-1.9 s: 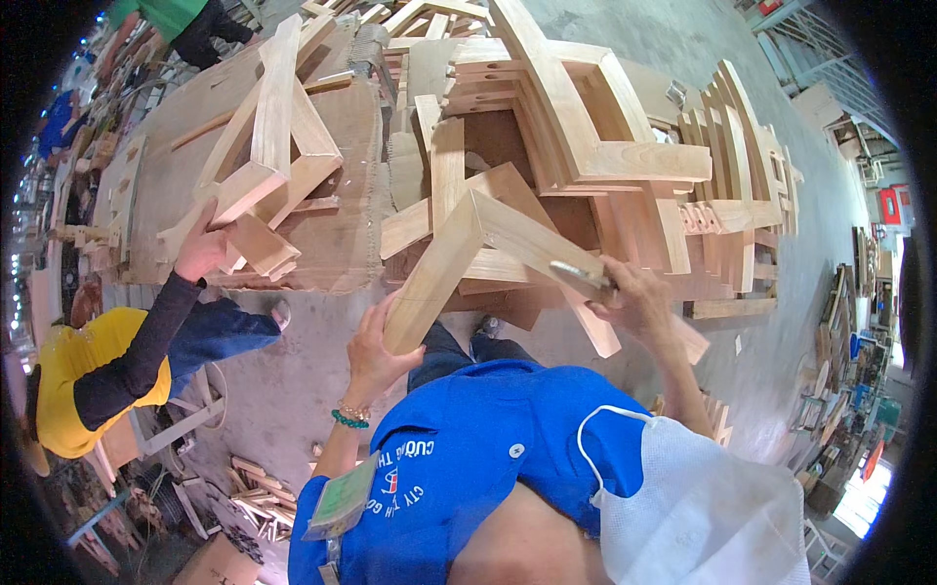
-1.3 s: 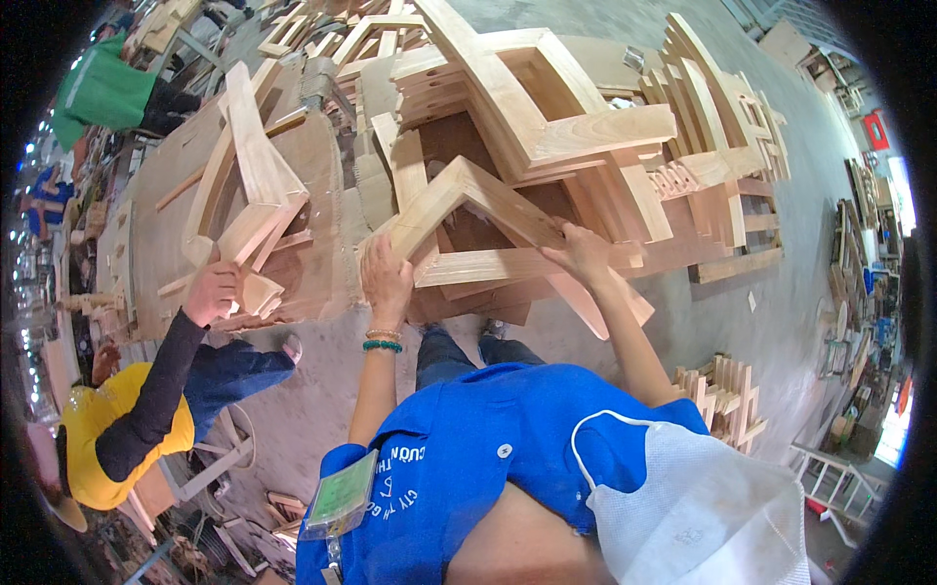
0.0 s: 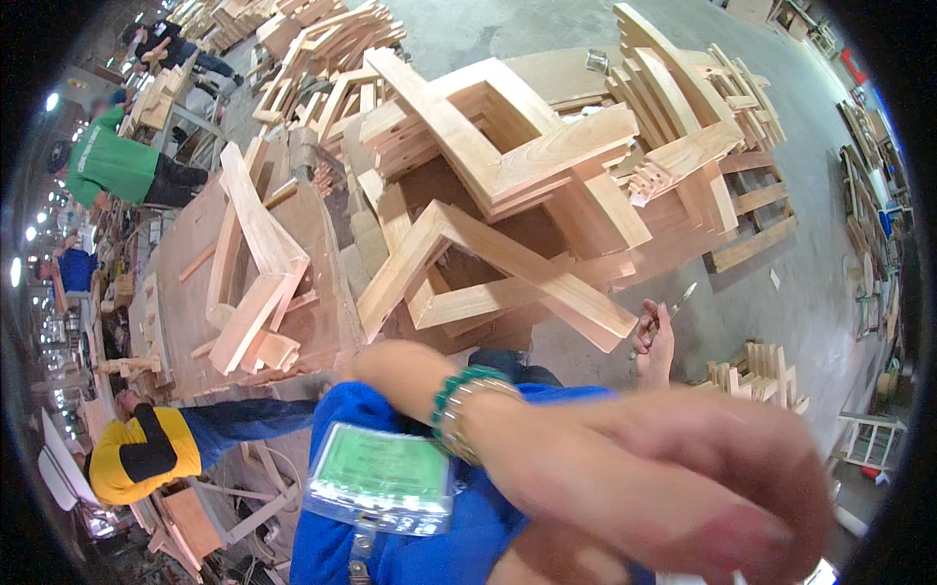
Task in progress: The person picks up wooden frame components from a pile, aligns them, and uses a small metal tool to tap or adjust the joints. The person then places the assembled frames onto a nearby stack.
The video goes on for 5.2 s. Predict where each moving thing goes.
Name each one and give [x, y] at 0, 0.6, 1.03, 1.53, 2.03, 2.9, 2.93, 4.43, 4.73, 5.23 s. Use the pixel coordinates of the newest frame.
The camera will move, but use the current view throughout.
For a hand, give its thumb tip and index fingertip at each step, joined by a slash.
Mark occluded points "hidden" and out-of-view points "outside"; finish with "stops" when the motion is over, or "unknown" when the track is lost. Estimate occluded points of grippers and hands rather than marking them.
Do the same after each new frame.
small metal tool: [674, 310] [665, 297] [668, 286] [650, 253] [645, 246] [636, 235] [641, 242] [647, 256] [663, 255] [627, 229]
bundle of crossed L-shaped wooden frames: [501, 146] [501, 146] [501, 146] [523, 158] [501, 155] [509, 163] [521, 168] [516, 165] [522, 170] [526, 169]
left hand: [776, 552]/[792, 555] outside [370, 152]/[386, 152] [428, 148]/[452, 157] [454, 150]/[458, 153] [421, 150]/[430, 147] [426, 152]/[436, 149] [440, 147]/[456, 145] [445, 148]/[459, 145] [442, 140]/[463, 136]
right hand: [664, 305]/[647, 304] [652, 297]/[636, 293] [657, 277]/[652, 268] [647, 253]/[629, 259] [632, 251]/[627, 255] [612, 248]/[614, 247] [612, 251]/[614, 249] [623, 254]/[614, 255] [642, 260]/[640, 256] [608, 241]/[631, 229]

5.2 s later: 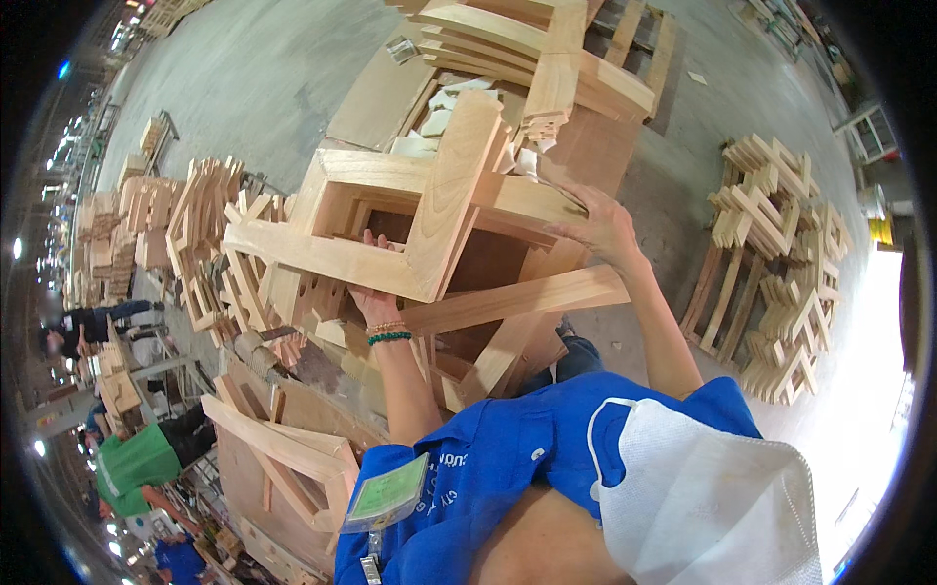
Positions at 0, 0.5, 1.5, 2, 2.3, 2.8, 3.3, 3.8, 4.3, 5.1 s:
small metal tool: [564, 193] [594, 201] [812, 382] [805, 422] [806, 388] [798, 360] [784, 301] [759, 241] [743, 231] [733, 228]
bundle of crossed L-shaped wooden frames: [432, 219] [422, 243] [792, 302] [815, 293] [819, 260] [813, 244] [804, 237] [781, 221] [769, 221] [766, 222]
left hand: [343, 255]/[356, 232] [320, 287]/[328, 254] [722, 231]/[737, 218] [794, 250]/[799, 252] [803, 219]/[803, 223] [807, 215]/[805, 222] [804, 214]/[799, 226] [788, 207]/[777, 216] [781, 211]/[771, 220] [777, 214]/[769, 220]
right hand: [557, 222]/[566, 188] [580, 231]/[590, 188] [804, 393]/[820, 380] [799, 418]/[809, 417] [800, 387]/[811, 389] [796, 352]/[794, 356] [787, 292]/[780, 301] [764, 227]/[753, 238] [747, 215]/[738, 230] [739, 214]/[729, 226]

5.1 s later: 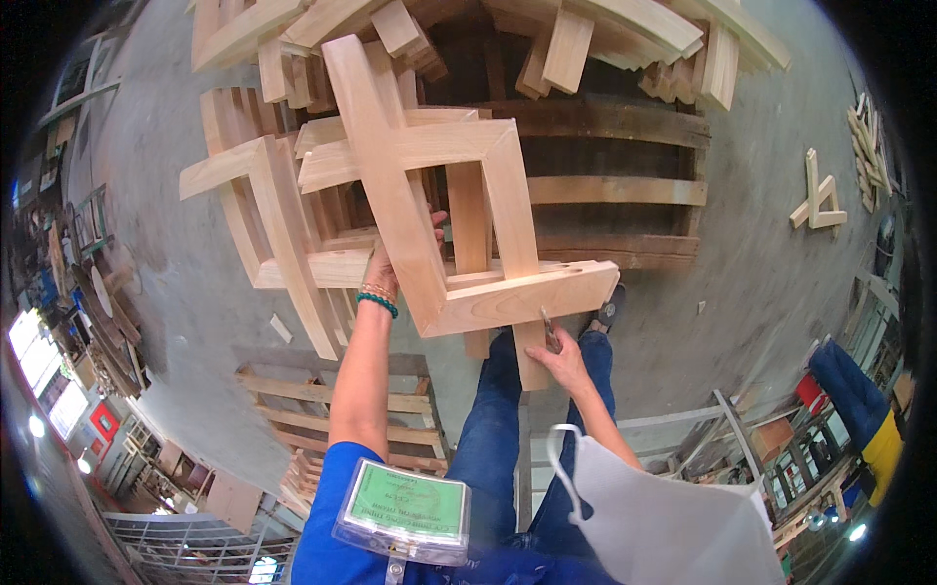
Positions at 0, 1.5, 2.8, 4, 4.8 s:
small metal tool: [549, 329] [517, 340] [602, 287] [583, 364] [576, 380]
bundle of crossed L-shaped wooden frames: [447, 219] [424, 224] [425, 222] [416, 210] [397, 215]
left hand: [410, 217]/[431, 207] [408, 221]/[361, 188] [514, 331]/[464, 309] [505, 343]/[462, 328] [488, 344]/[452, 325]
right hand: [527, 350]/[541, 318] [502, 353]/[516, 322] [580, 278]/[569, 263] [570, 358]/[559, 350] [564, 379]/[550, 372]

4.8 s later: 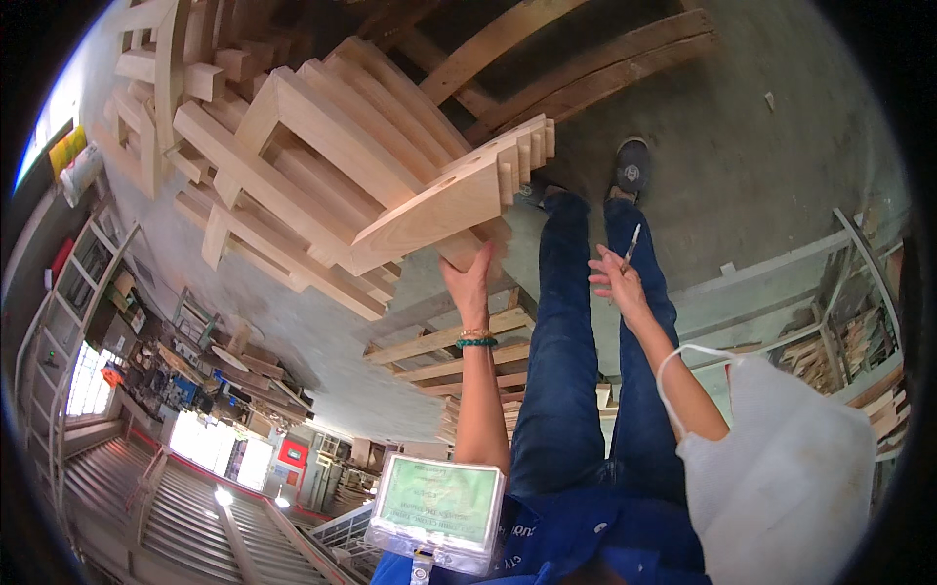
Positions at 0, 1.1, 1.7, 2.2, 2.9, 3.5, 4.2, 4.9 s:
small metal tool: [631, 246] [649, 292] [669, 342] [625, 388] [638, 429] [713, 490] [771, 538] hidden
bundle of crossed L-shaped wooden frames: [344, 175] [361, 147] stops
L-shaped wooden frame piece: hidden hidden hidden hidden hidden hidden [780, 523] [808, 452]
left hand: [486, 245]/[450, 241] [565, 280]/[540, 242] [564, 360]/[552, 339] [548, 385]/[546, 371] [556, 390]/[559, 376] [562, 392]/[560, 374] [571, 391]/[569, 376] [521, 393]/[511, 383]
right hand: [609, 251]/[601, 245] [624, 292]/[601, 283] [650, 329]/[632, 308] [610, 380]/[600, 357] [625, 424]/[622, 404] [616, 460]/[610, 443] [771, 534]/[771, 523] [819, 471]/[816, 463]

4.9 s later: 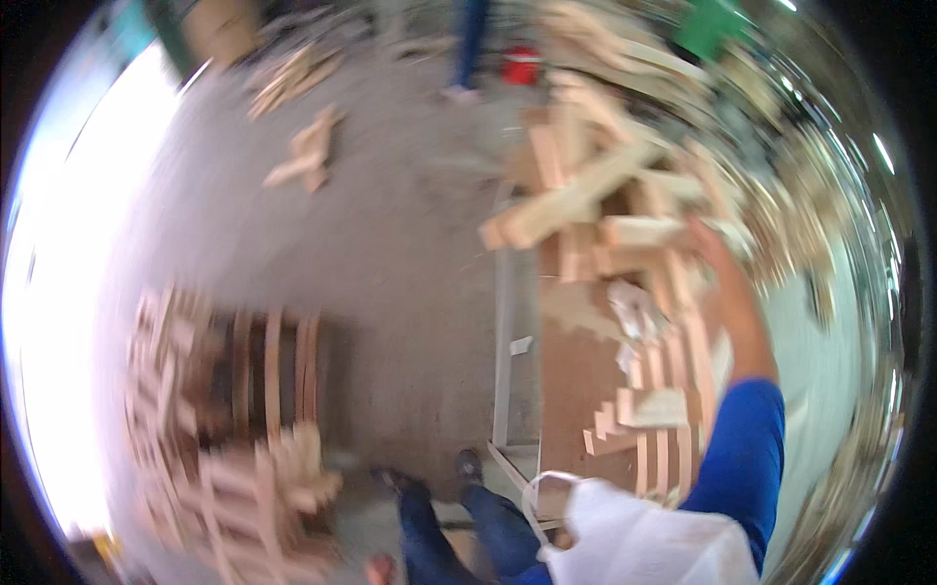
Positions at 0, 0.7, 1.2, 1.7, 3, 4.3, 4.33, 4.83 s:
small metal tool: hidden hidden [258, 552] [233, 525] [360, 517] [398, 528] [404, 526] [459, 554]
L-shaped wooden frame piece: [666, 231] [327, 182] [220, 578] outside [234, 569] [243, 576] [241, 572] hidden
left hand: [394, 542]/[390, 543] [393, 514]/[380, 501] [285, 579]/outside [274, 577]/[291, 581] [284, 543]/[249, 533] [284, 550]/[254, 537] [291, 559]/[261, 545] [353, 524]/[344, 490]
right hand: [675, 200]/[691, 206] [524, 204]/[521, 137] [256, 530]/[221, 539] [238, 526]/[225, 520] [369, 527]/[369, 517] [408, 537]/[413, 534] [415, 536]/[421, 535] [561, 558]/[560, 553]

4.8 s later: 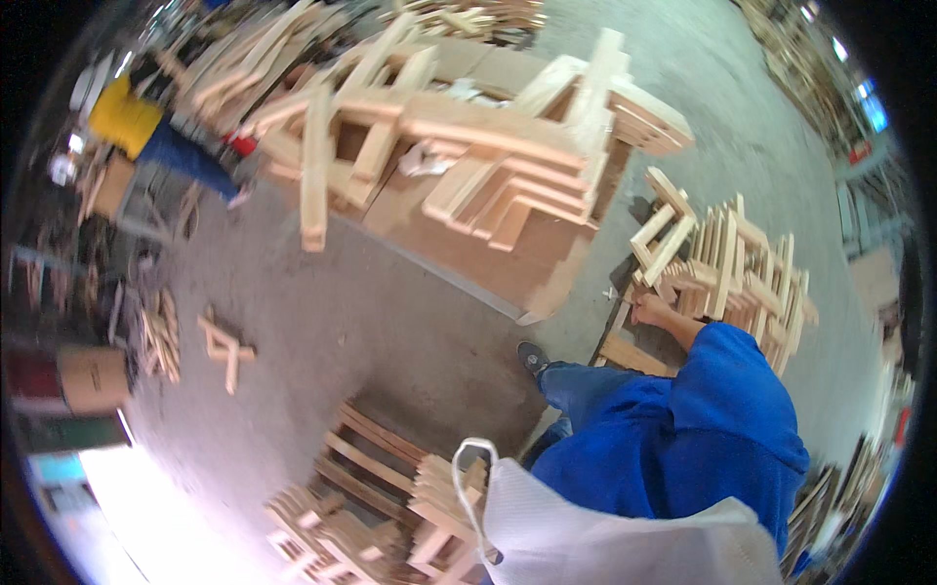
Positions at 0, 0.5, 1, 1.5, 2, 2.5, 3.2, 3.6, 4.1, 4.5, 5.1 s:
small metal tool: [581, 401] [630, 364] [618, 451] [690, 284] [642, 208] [571, 126] [820, 272] hidden hidden hidden [686, 203]
L-shaped wooden frame piece: [564, 135] [564, 135] [564, 135] [564, 135] [562, 132] [569, 152] [780, 249] [797, 465] [712, 427] [672, 363] [685, 231]
L-shaped wooden frame piece: [534, 95] [534, 95] [534, 95] [534, 95] [534, 95] [538, 109] [648, 118] [707, 136] [666, 220] [640, 215] [625, 209]
left hand: [489, 469]/[458, 458] [410, 400]/[397, 391] [359, 259]/[357, 254] [458, 190]/[432, 163] [493, 185]/[466, 164] [483, 196]/[463, 181] [617, 225]/[604, 199] [734, 232]/[716, 218] [685, 242]/[672, 251] [657, 239]/[645, 239] [634, 238]/[625, 244]
right hand: [635, 316]/[632, 315] [625, 385]/[617, 381] [601, 461]/[594, 464] [682, 299]/[681, 295] [603, 109]/[609, 100] [600, 118]/[570, 99] [817, 304]/[840, 273] [787, 465]/[784, 471] [714, 431]/[713, 433] [704, 376]/[702, 369] [705, 214]/[701, 211]

